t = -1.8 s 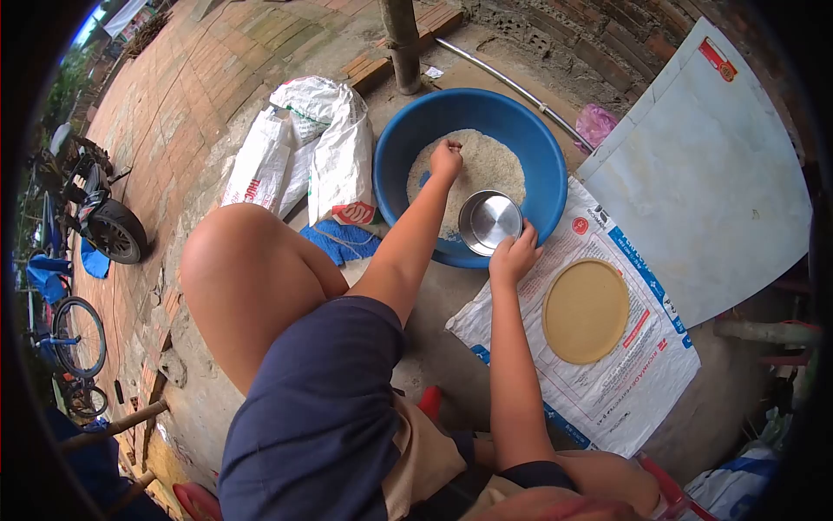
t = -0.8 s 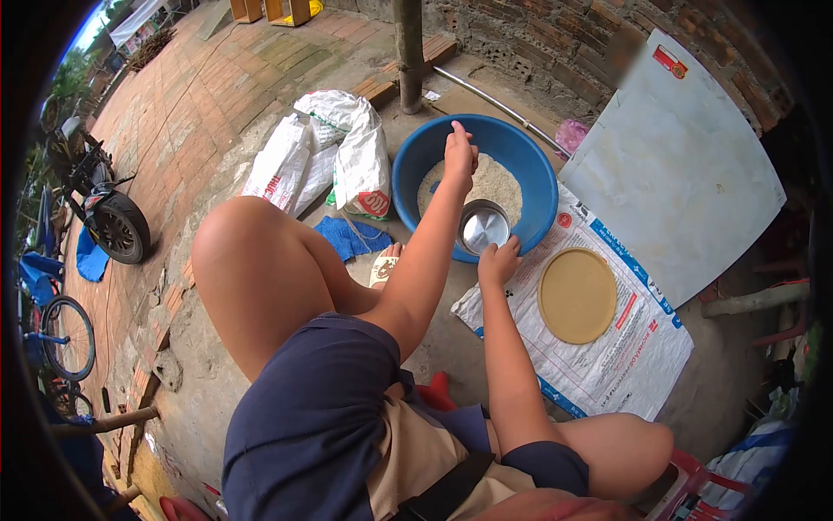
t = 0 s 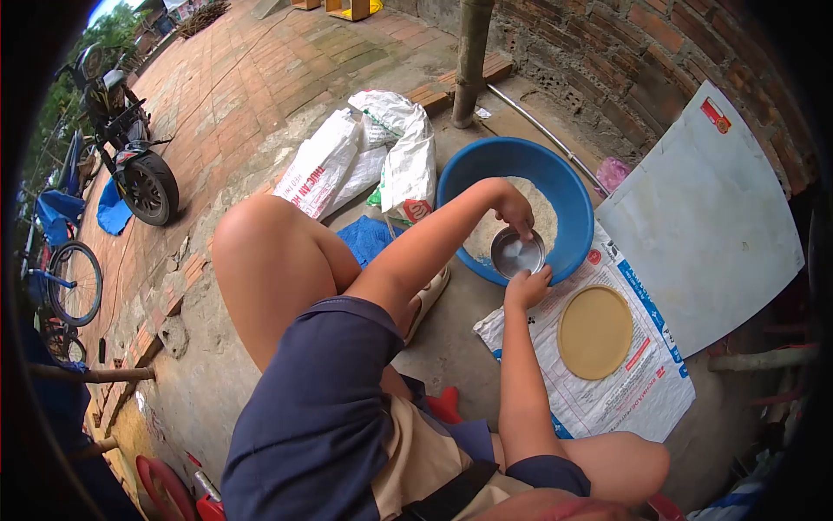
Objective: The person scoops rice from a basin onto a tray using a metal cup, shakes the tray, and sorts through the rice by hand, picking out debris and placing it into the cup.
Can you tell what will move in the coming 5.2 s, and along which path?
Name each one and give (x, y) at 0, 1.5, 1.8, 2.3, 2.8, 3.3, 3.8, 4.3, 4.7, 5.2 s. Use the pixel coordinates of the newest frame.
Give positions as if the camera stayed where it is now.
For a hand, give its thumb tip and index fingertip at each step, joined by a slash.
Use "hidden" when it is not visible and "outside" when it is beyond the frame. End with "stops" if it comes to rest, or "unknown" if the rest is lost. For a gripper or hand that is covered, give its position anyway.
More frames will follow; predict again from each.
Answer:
metal cup: (517, 253) (522, 200) (549, 239) (539, 200) (635, 290) (655, 291) (512, 214) (537, 242) (636, 258) (645, 339)
round tan tray: (595, 332) (595, 332) (595, 332) (595, 332) (593, 332) (590, 328) (591, 327) (589, 326) (586, 342) (592, 350)
left hand: (529, 240)/(522, 239) (510, 217)/(517, 186) (539, 244)/(537, 217) (528, 198)/(523, 190) (618, 295)/(639, 267) (630, 301)/(659, 295) (516, 223)/(509, 196) (534, 226)/(531, 229) (626, 243)/(621, 222) (623, 349)/(651, 343)
right hand: (532, 272)/(543, 267) (555, 252)/(553, 254) (558, 251)/(570, 245) (597, 280)/(598, 276) (587, 368)/(589, 372) (583, 365)/(585, 368) (586, 367)/(588, 374) (581, 366)/(585, 368) (585, 386)/(587, 390) (591, 388)/(591, 391)

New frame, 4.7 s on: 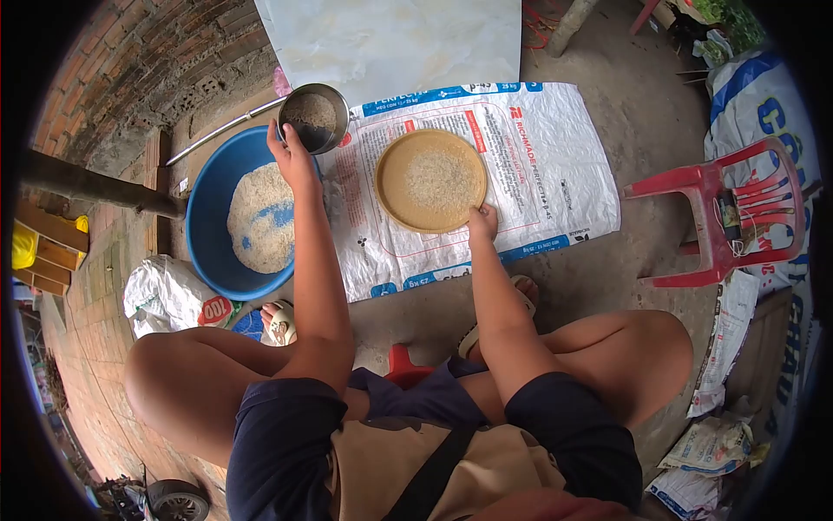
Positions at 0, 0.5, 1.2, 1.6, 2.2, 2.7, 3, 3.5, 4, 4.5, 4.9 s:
metal cup: (314, 119) (412, 140) (278, 211) stops
round tan tray: (431, 181) (438, 182) (437, 179) (402, 164) (438, 157) (435, 150) (421, 148) (441, 146) (416, 144) (381, 148) (391, 151)
left hand: (288, 128)/(274, 121) (420, 168)/(423, 135) (306, 168)/(287, 157) (340, 150)/(338, 140) (365, 138)/(368, 130) (354, 132)/(361, 125) (342, 135)/(348, 128) (355, 130)/(361, 122) (332, 134)/(342, 126) (303, 143)/(319, 135) (311, 147)/(325, 139)
right hand: (472, 207)/(480, 205) (472, 206)/(478, 205) (488, 194)/(493, 193) (472, 145)/(469, 142) (501, 141)/(493, 138) (493, 130)/(484, 130) (484, 128)/(475, 129) (496, 126)/(486, 125) (484, 123)/(477, 122) (455, 120)/(452, 120) (456, 125)/(456, 125)

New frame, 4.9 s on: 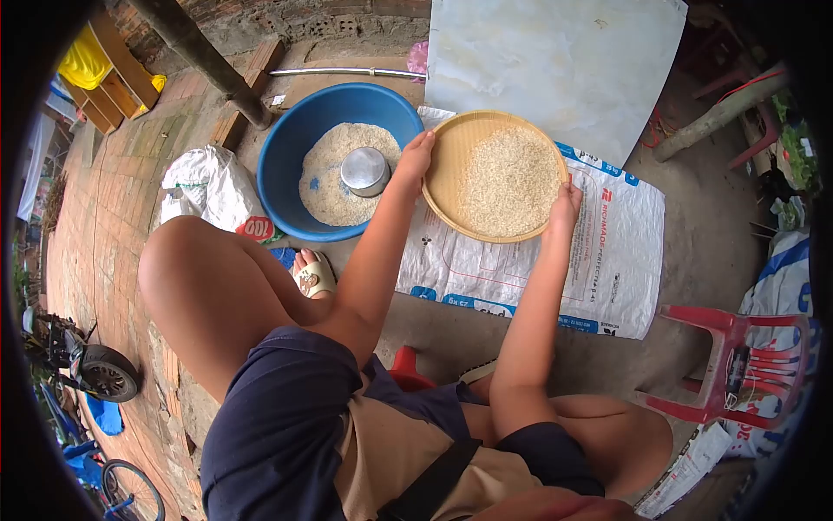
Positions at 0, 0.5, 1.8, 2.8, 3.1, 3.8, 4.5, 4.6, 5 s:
round tan tray: (496, 176) (500, 172) (530, 191) (513, 181) (523, 202) (504, 233) stops
left hand: (437, 135)/(451, 134) (440, 126)/(452, 125) (474, 146)/(475, 139) (455, 133)/(462, 130) (478, 151)/(483, 148) (475, 212)/(470, 191) (477, 218)/(474, 195) (474, 217)/(470, 193) (478, 219)/(476, 198)
right hand: (565, 184)/(563, 184) (573, 184)/(570, 181) (592, 203)/(584, 199) (587, 195)/(581, 194) (586, 221)/(581, 221) (543, 253)/(551, 257) (739, 372)/(740, 374) (726, 390)/(730, 389) (719, 394)/(723, 388)

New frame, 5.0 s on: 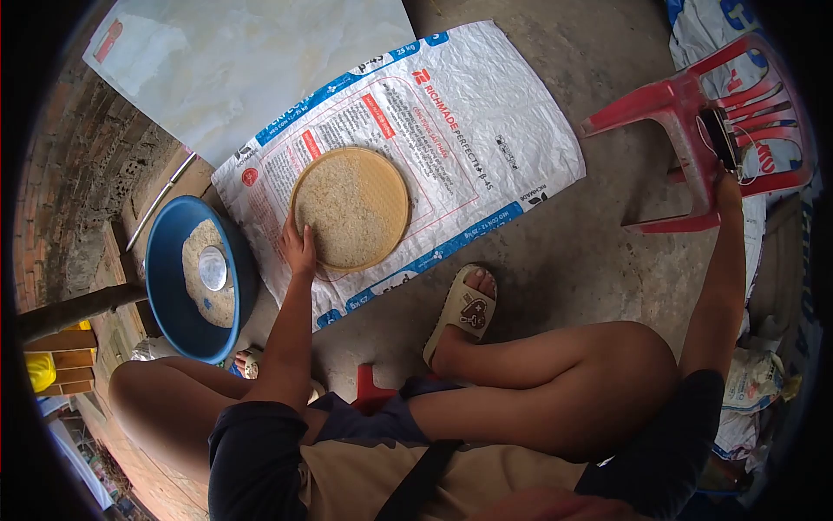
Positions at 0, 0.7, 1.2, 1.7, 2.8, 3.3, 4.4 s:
metal cup: (213, 268) (213, 268) (213, 268) (213, 268) (213, 268) (213, 268) (180, 196)
left hand: (307, 226)/(291, 211) (309, 229)/(292, 212) (275, 218)/(262, 209) (275, 226)/(265, 218) (270, 208)/(277, 199) (183, 265)/(187, 262) (143, 221)/(171, 183)
right hand: (719, 171)/(718, 161) (724, 168)/(723, 156) (732, 160)/(745, 164) (725, 159)/(741, 162) (673, 31)/(672, 25) (302, 247)/(297, 217) (242, 146)/(264, 116)

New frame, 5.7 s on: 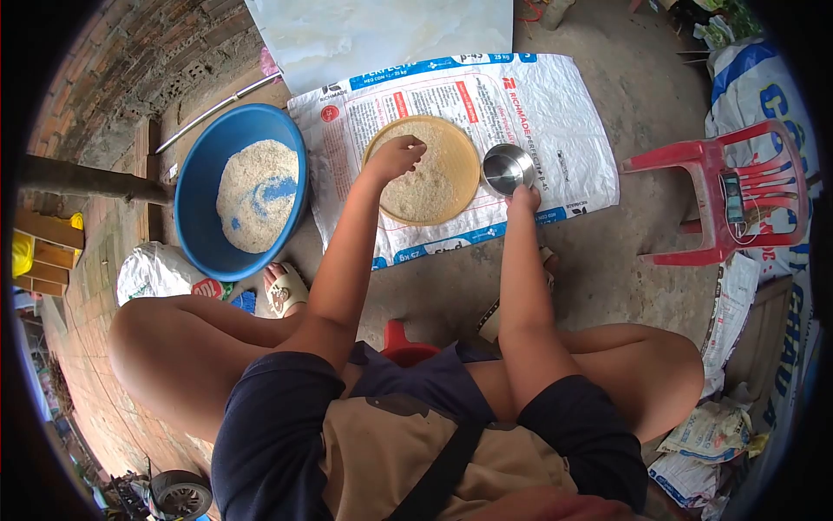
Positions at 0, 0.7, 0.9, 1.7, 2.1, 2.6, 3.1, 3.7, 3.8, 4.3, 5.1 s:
round tan tray: (422, 171) (422, 171) (422, 171) (422, 171) (422, 171) (422, 171) (422, 171) (422, 171) (422, 171) (422, 171) (385, 165)
left hand: (425, 148)/(423, 151) (408, 170)/(406, 161) (413, 182)/(413, 178) (398, 145)/(416, 142) (382, 152)/(394, 148) (392, 154)/(405, 150) (386, 159)/(398, 154) (393, 139)/(423, 140) (403, 137)/(430, 145) (397, 163)/(391, 155) (331, 153)/(328, 157)
right hand: (521, 187)/(526, 179) (446, 151)/(445, 140) (421, 185)/(421, 175) (405, 154)/(404, 150) (439, 191)/(440, 188) (413, 154)/(412, 152) (438, 176)/(439, 174) (449, 150)/(441, 148) (444, 156)/(433, 156) (454, 175)/(456, 174) (446, 165)/(452, 163)

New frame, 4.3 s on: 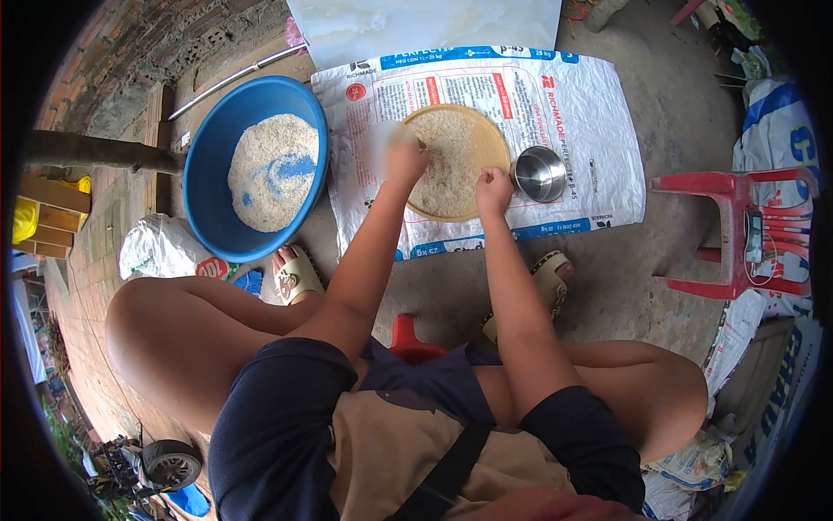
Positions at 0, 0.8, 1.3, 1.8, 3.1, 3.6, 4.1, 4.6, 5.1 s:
round tan tray: (450, 163) (413, 153) (419, 162) (418, 157) (449, 173) stops
left hand: (425, 153)/(419, 145) (355, 136)/(351, 139) (358, 150)/(354, 154) (355, 150)/(351, 155) (427, 160)/(425, 157) (463, 145)/(464, 139) (465, 151)/(466, 147) (454, 170)/(454, 166) (458, 172)/(455, 167)
right hand: (484, 172)/(485, 172) (477, 162)/(483, 160) (482, 167)/(487, 164) (480, 158)/(484, 156) (497, 175)/(499, 170) (498, 176)/(499, 173) (486, 156)/(476, 156) (490, 164)/(473, 160) (489, 169)/(471, 166)

